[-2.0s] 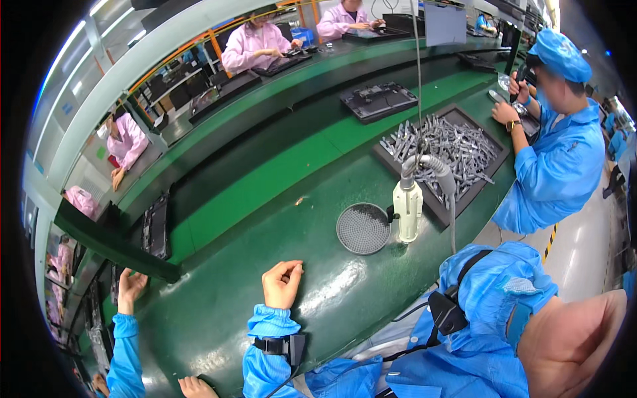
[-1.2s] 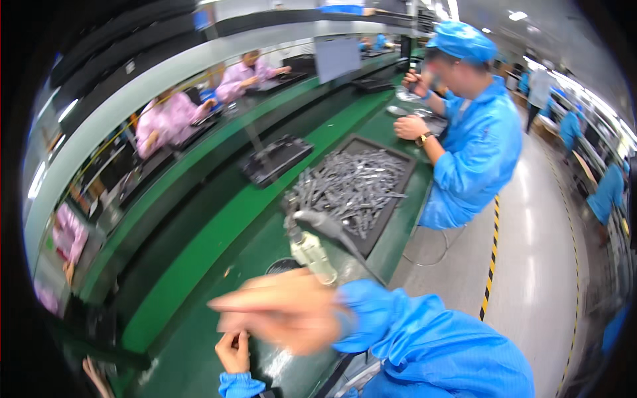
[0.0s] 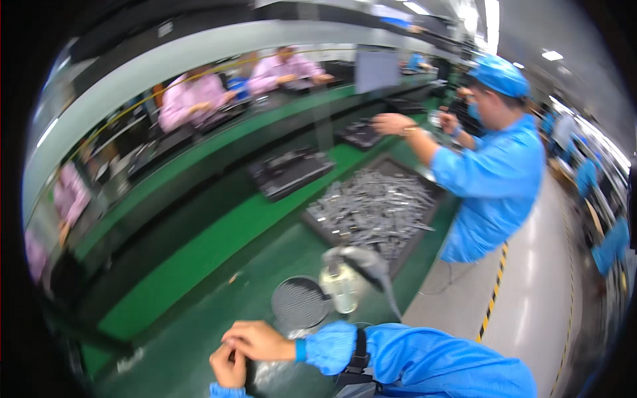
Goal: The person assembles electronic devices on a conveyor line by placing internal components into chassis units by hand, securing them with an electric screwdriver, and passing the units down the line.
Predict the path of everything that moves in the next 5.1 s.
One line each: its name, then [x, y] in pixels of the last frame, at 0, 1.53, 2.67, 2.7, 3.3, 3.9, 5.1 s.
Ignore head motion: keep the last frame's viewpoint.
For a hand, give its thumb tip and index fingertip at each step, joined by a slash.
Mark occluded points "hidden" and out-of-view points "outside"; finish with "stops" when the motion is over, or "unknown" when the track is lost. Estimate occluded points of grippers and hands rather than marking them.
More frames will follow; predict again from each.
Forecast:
gray tablet chassis: [291, 171] [280, 178] [253, 339] [255, 339] [259, 331] stops
small black wired module: hidden hidden [275, 357] [277, 357] [266, 375] [249, 386] hidden
left hand: [238, 342]/[239, 343] [259, 192]/[251, 202] outside/[257, 395] outside/[254, 394] [276, 381]/[257, 382] [259, 390]/[247, 380] outside/[271, 386]
right hand: [232, 340]/[228, 337] [248, 330]/[262, 335] [278, 362]/[266, 352] [279, 362]/[267, 352] [272, 369]/[270, 361] [276, 359]/[273, 353] [333, 311]/[344, 303]

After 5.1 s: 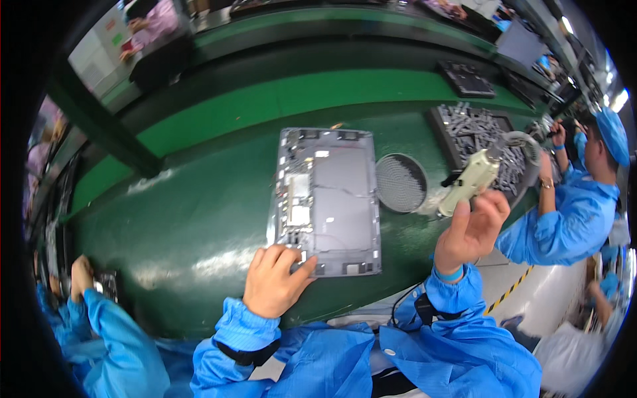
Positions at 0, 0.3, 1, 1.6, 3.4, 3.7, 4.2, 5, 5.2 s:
cream electric screwdriver: [470, 182] [467, 177] [458, 155] [454, 153] [480, 164] [476, 162] [467, 160] [446, 207] [367, 236]
left hand: [308, 282]/[315, 262] [314, 278]/[313, 260] [329, 273]/[329, 256] [328, 272]/[327, 255] [339, 271]/[343, 255] [333, 275]/[344, 262] [327, 279]/[322, 259] [325, 275]/[322, 249] [327, 276]/[324, 249]
right hand: [449, 202]/[468, 198] [461, 167]/[448, 157] [455, 138]/[432, 143] [447, 136]/[428, 141] [495, 155]/[460, 156] [478, 152]/[455, 152] [470, 147]/[442, 152] [501, 200]/[428, 193] [410, 242]/[351, 227]

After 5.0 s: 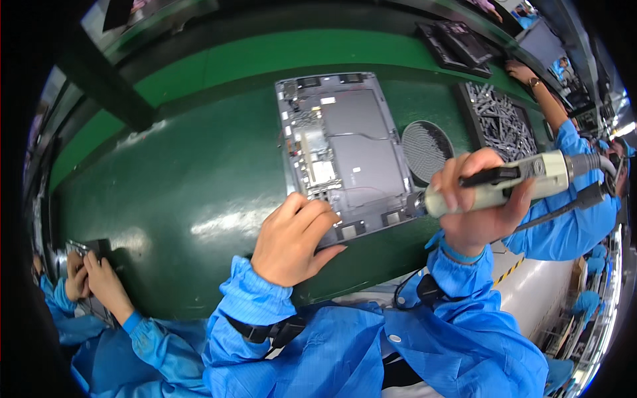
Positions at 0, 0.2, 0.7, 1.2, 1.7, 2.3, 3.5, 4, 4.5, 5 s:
gray tablet chassis: [344, 154] [344, 154] [344, 154] [344, 154] [344, 154] [333, 155] [264, 46] [231, 48] stops
gray tablet chassis: [465, 42] [465, 42] [465, 42] [465, 42] [465, 42] [465, 42] [465, 42] [465, 42] [469, 31] [399, 39]
cream electric screwdriver: [498, 185] [415, 216] [401, 207] [394, 228] [478, 199] [502, 165] [486, 155] stops
left hand: [331, 249]/[331, 219] [333, 250]/[334, 218] [333, 249]/[334, 223] [332, 247]/[332, 222] [331, 245]/[335, 222] [316, 244]/[316, 231] [231, 69]/[231, 71] [367, 49]/[358, 47] [393, 36]/[388, 39] [324, 103]/[319, 98]
right hand: [540, 187]/[469, 167] [462, 220]/[382, 195] [413, 207]/[364, 188] [378, 247]/[342, 213] [474, 176]/[411, 159] [480, 172]/[492, 163] [331, 166]/[332, 150] [328, 186]/[327, 177] [331, 178]/[333, 176] [385, 126]/[390, 110]

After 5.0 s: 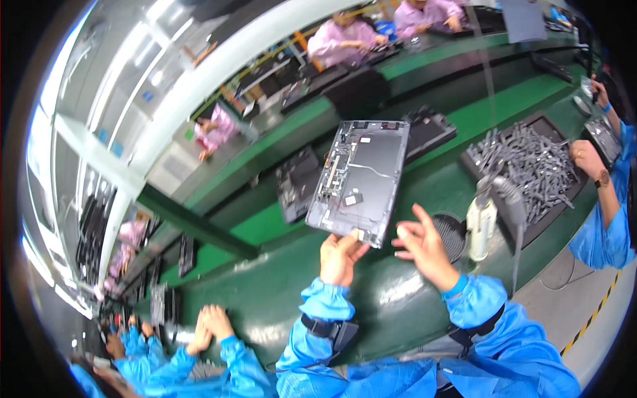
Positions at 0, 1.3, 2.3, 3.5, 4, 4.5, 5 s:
gray tablet chassis: [359, 181] [369, 274] stops
cream electric screwdriver: [481, 227] [481, 227] [481, 227] [489, 219] [473, 202] [471, 201] [467, 238]
small black wired module: [351, 199] [379, 315] [365, 329] hidden hidden hidden hidden
left hand: [354, 229]/[354, 224] [377, 326]/[368, 316] [358, 335]/[357, 331] [372, 338]/[374, 327] [374, 340]/[373, 328] [374, 340]/[374, 327] [381, 336]/[378, 324]
right hand: [397, 233]/[410, 211] [383, 310]/[386, 305] [375, 325]/[372, 320] [477, 211]/[468, 206] [457, 190]/[450, 196] [455, 191]/[449, 197] [484, 220]/[446, 219]

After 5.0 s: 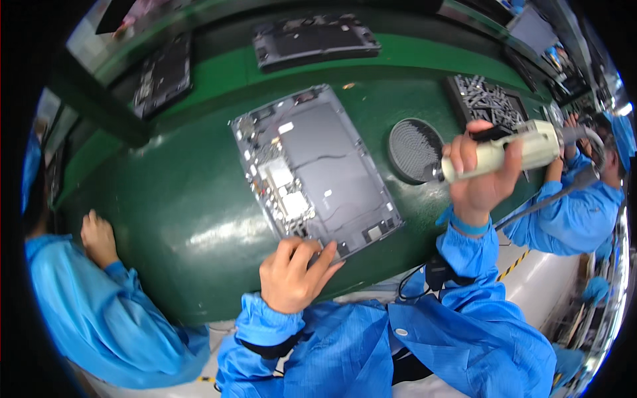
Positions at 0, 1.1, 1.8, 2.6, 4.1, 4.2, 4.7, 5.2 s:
gray tablet chassis: [316, 173] [316, 173] [316, 173] [316, 173] [316, 173] [316, 173] [314, 177] [321, 118]
cream electric screwdriver: [501, 152] [432, 223] [493, 149] [504, 164] [470, 194] [496, 181] [486, 167] [486, 167]
left hand: [330, 265]/[331, 248] [322, 267]/[322, 253] [323, 267]/[326, 247] [315, 269]/[310, 253] [319, 261]/[317, 247] [323, 260]/[326, 244] [302, 256]/[283, 246] [219, 106]/[202, 108]
right hand: [517, 142]/[467, 124] [403, 256]/[353, 213] [491, 132]/[463, 128] [517, 150]/[478, 137] [477, 180]/[427, 172] [496, 165]/[467, 157] [411, 214]/[413, 195] [391, 155]/[380, 154]

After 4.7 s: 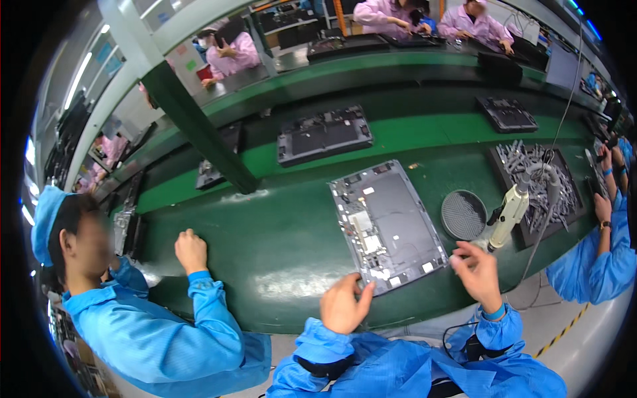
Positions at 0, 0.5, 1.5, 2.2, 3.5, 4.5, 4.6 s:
gray tablet chassis: [386, 227] [392, 184] [367, 137] stops
gray tablet chassis: [323, 135] [323, 135] [318, 161] [391, 235] [398, 235] stops
small black wired module: hidden hidden hidden [373, 235] [382, 238] [391, 298] [391, 298]
left hand: [370, 286]/[356, 277] [318, 168]/[303, 167] [313, 176]/[305, 174] [385, 318]/[371, 286] [391, 313]/[372, 273] [393, 314]/[384, 283] [394, 313]/[386, 283]
right hand: [459, 260]/[462, 245] [443, 211]/[435, 212] [417, 143]/[414, 145] [432, 251]/[434, 225] [408, 251]/[403, 236] [418, 295]/[415, 289] [418, 295]/[415, 290]

